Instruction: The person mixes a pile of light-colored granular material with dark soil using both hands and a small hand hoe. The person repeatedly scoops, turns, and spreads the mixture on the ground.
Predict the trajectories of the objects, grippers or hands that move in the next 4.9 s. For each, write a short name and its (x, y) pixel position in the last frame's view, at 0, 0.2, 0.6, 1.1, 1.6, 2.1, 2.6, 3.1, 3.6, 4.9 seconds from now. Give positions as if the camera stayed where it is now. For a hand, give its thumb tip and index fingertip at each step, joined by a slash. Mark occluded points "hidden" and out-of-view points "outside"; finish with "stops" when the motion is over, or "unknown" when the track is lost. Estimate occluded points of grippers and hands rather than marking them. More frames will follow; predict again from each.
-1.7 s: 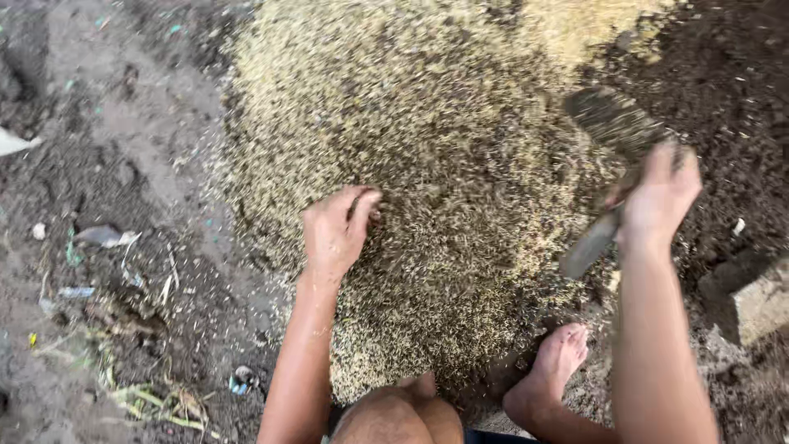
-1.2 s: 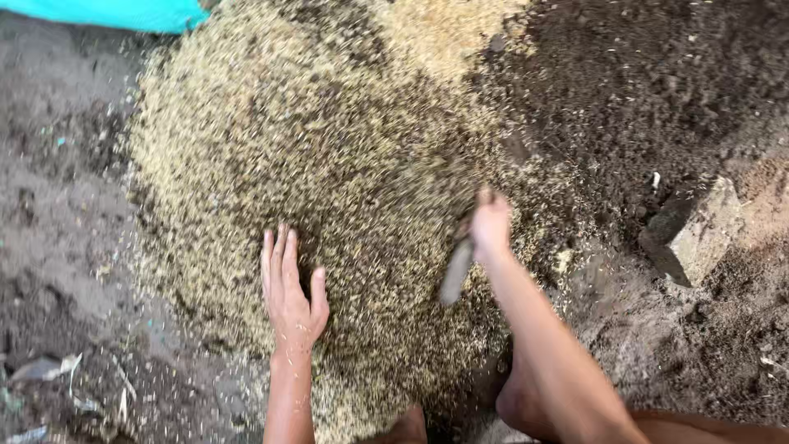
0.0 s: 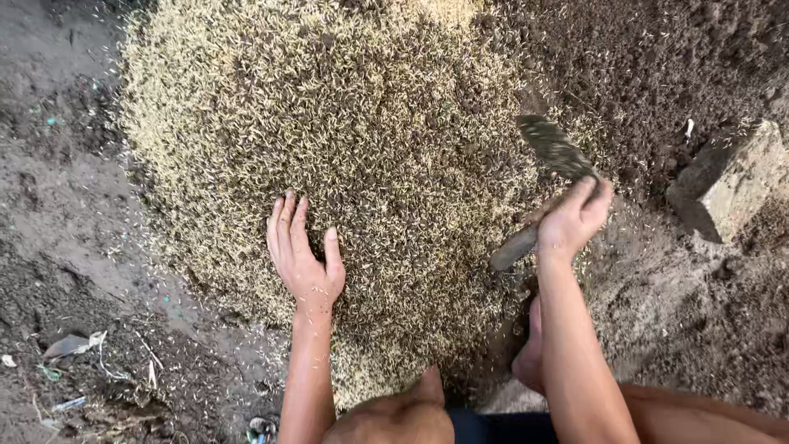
small hand hoe: (565, 185) (524, 222) (552, 191) (530, 203) (569, 186) (458, 175) (443, 195) (478, 130) (473, 144) (491, 225)
pile of pale rice husks mixed with dark soil: (339, 166) (339, 179) (327, 171) (340, 158) (351, 153) (345, 174) (335, 194) (327, 184) (339, 172) (329, 186)
left hand: (329, 232)/(303, 206) (329, 232)/(304, 207) (431, 190)/(443, 167) (457, 139)/(468, 125) (456, 131)/(449, 122) (226, 275)/(202, 264) (136, 418)/(98, 440) (193, 256)/(164, 249) (217, 194)/(180, 190) (250, 306)/(221, 298)
right hand: (572, 186)/(567, 183) (572, 187)/(566, 187) (568, 187)/(561, 186) (551, 196)/(548, 192) (575, 187)/(570, 184) (472, 165)/(477, 153) (430, 146)/(423, 136) (482, 82)/(476, 88) (434, 102)/(436, 107) (500, 182)/(494, 187)

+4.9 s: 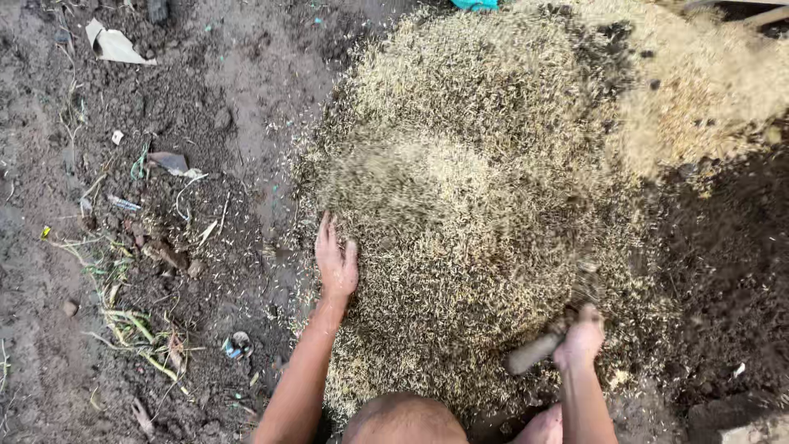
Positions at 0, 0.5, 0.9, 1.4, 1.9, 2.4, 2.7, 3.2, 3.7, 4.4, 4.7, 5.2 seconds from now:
small hand hoe: (552, 340) (489, 340) (495, 354) (618, 241) (527, 329) (711, 239) outside outside (683, 217) (675, 221) (760, 184) (708, 168)
pile of pale rice husks mixed with dark soil: (475, 216) (477, 212) (473, 230) (460, 251) (455, 237) (503, 231) (519, 198) (570, 159) (511, 184) (497, 187) (511, 179) (505, 180)
left hand: (352, 245)/(331, 221) (389, 241)/(358, 233) (391, 236)/(393, 228) (403, 241)/(384, 191) (393, 252)/(363, 207) (458, 231)/(477, 194) (545, 196)/(556, 141) (538, 145)/(527, 77) (525, 169)/(514, 95) (601, 183)/(556, 158) (587, 181)/(538, 162) (595, 182)/(540, 164)
right hand: (585, 315)/(578, 315) (516, 272)/(509, 274) (532, 262)/(527, 262) (653, 242)/(658, 229) (543, 275)/(534, 273) (733, 257)/(732, 250) outside outside (725, 186)/(725, 179) (703, 182)/(695, 179) (756, 181)/(762, 171) (708, 170)/(711, 166)

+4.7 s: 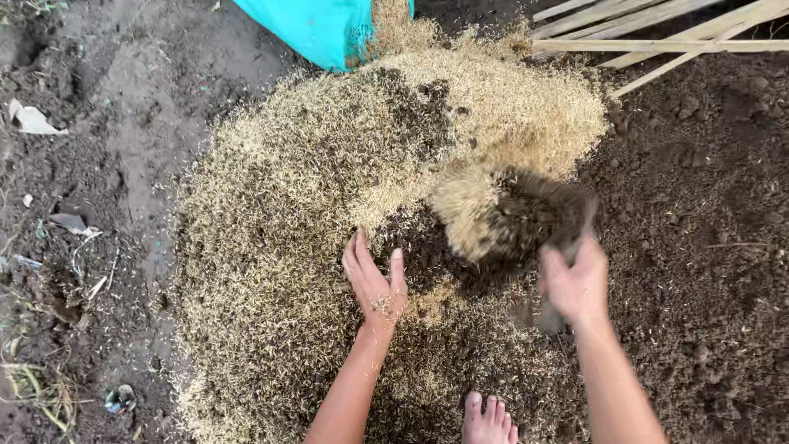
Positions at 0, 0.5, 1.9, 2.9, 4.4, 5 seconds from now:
small hand hoe: (570, 247) (528, 230) (675, 250) (645, 316) (611, 331) (611, 331)
pile of pale rice husks mixed with dark soil: (364, 241) (362, 242) (386, 217) (398, 206) stops
left hand: (396, 247)/(355, 229) (400, 249)/(359, 231) (404, 257)/(356, 243) (564, 251)/(574, 237) (522, 363)/(530, 357) (502, 348)/(507, 345)
right hand: (554, 246)/(558, 235) (515, 233)/(523, 229) (660, 257)/(658, 255) (638, 293)/(629, 297) (655, 327)/(653, 310) (640, 251)/(638, 247)

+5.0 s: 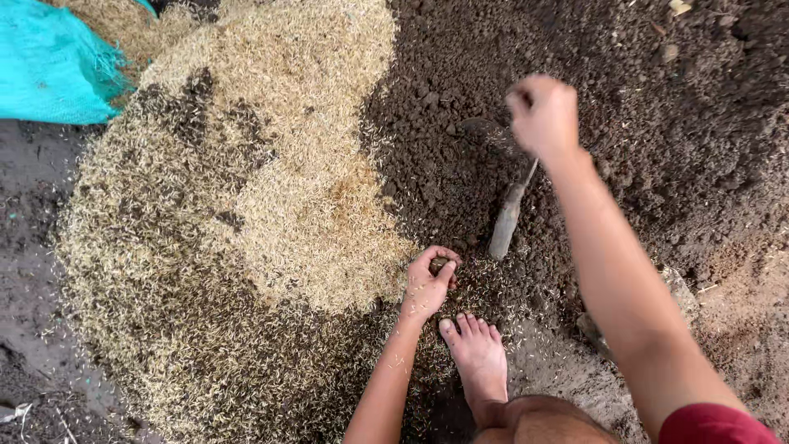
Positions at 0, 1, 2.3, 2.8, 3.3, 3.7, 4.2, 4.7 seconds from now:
small hand hoe: (515, 189) (515, 189) (488, 183) (532, 184) (533, 198) (477, 233) (425, 62) (479, 137)
pile of pale rice husks mixed with dark soil: (240, 228) (240, 228) (240, 228) (240, 228) (235, 282) (255, 296) (221, 323) (213, 267)
left hand: (452, 264)/(455, 258) (442, 248)/(454, 251) (120, 359)/(116, 361) (359, 206)/(338, 174) (342, 220)/(289, 193) (355, 233)/(303, 214) (314, 279)/(264, 277) (367, 251)/(310, 253)
right hand: (508, 101)/(505, 97) (557, 129)/(559, 123) (436, 195)/(469, 173) (546, 167)/(537, 172) (526, 180)/(521, 166) (437, 186)/(432, 185) (397, 65)/(410, 42) (470, 122)/(470, 111)

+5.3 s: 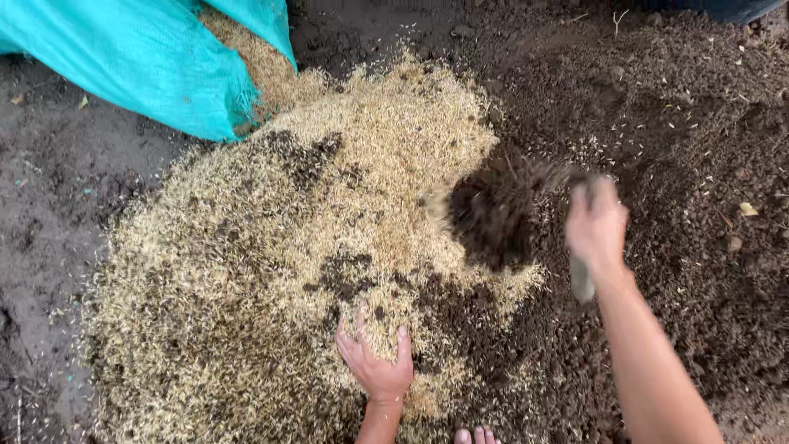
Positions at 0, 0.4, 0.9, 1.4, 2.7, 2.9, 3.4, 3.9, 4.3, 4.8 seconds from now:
small hand hoe: (577, 210) (524, 169) (570, 169) (515, 302) (538, 373) (574, 299) (638, 278) (596, 301) (764, 302) (654, 278)
pile of pale rice husks mixed with dark soil: (302, 271) (307, 263) (288, 299) (290, 321) (304, 349) (317, 351) (332, 305) (337, 316) (337, 316) (323, 290)
left hand: (402, 323)/(357, 302) (408, 324)/(360, 305) (390, 333)/(335, 310) (393, 333)/(351, 310) (395, 337)/(362, 326) (353, 318)/(348, 306) (413, 188)/(414, 185) (323, 212)/(326, 206) (108, 310)/(46, 285) (419, 317)/(391, 278)
right hand: (586, 190)/(586, 176) (526, 120)/(527, 108) (582, 160)/(578, 151) (509, 258)/(512, 238) (521, 305)/(516, 269) (553, 309)/(559, 291) (651, 291)/(656, 278) (582, 291)/(580, 297) outside (667, 288)/(638, 287)

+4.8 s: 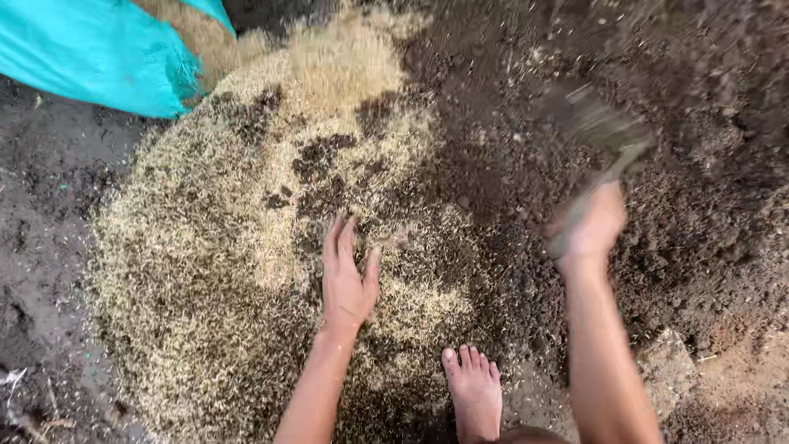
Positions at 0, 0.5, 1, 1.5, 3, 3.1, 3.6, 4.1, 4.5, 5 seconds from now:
small hand hoe: (604, 173) (610, 138) (578, 110) (475, 230) (502, 262) (501, 259) (481, 263) (538, 196) (478, 293) (490, 193)
pile of pale rice husks mixed with dark soil: (284, 234) (282, 234) (284, 236) (267, 255) (291, 291) (297, 286) (269, 296) (290, 295) (303, 290) (279, 310)
left hand: (379, 246)/(348, 214) (374, 267)/(353, 241) (377, 266)/(357, 239) (348, 276)/(319, 247) (383, 281)/(330, 283) (389, 275)/(338, 271) (333, 265)/(322, 250) (344, 305)/(300, 273) (377, 298)/(340, 277) (328, 296)/(305, 258)
right hand: (617, 179)/(592, 185) (632, 122)/(595, 147) (606, 100)/(569, 122) (474, 244)/(469, 270) (492, 237)/(494, 257) (483, 233)/(486, 252) (472, 228)/(462, 245) (549, 182)/(528, 212) (478, 263)/(478, 292) (486, 211)/(476, 226)

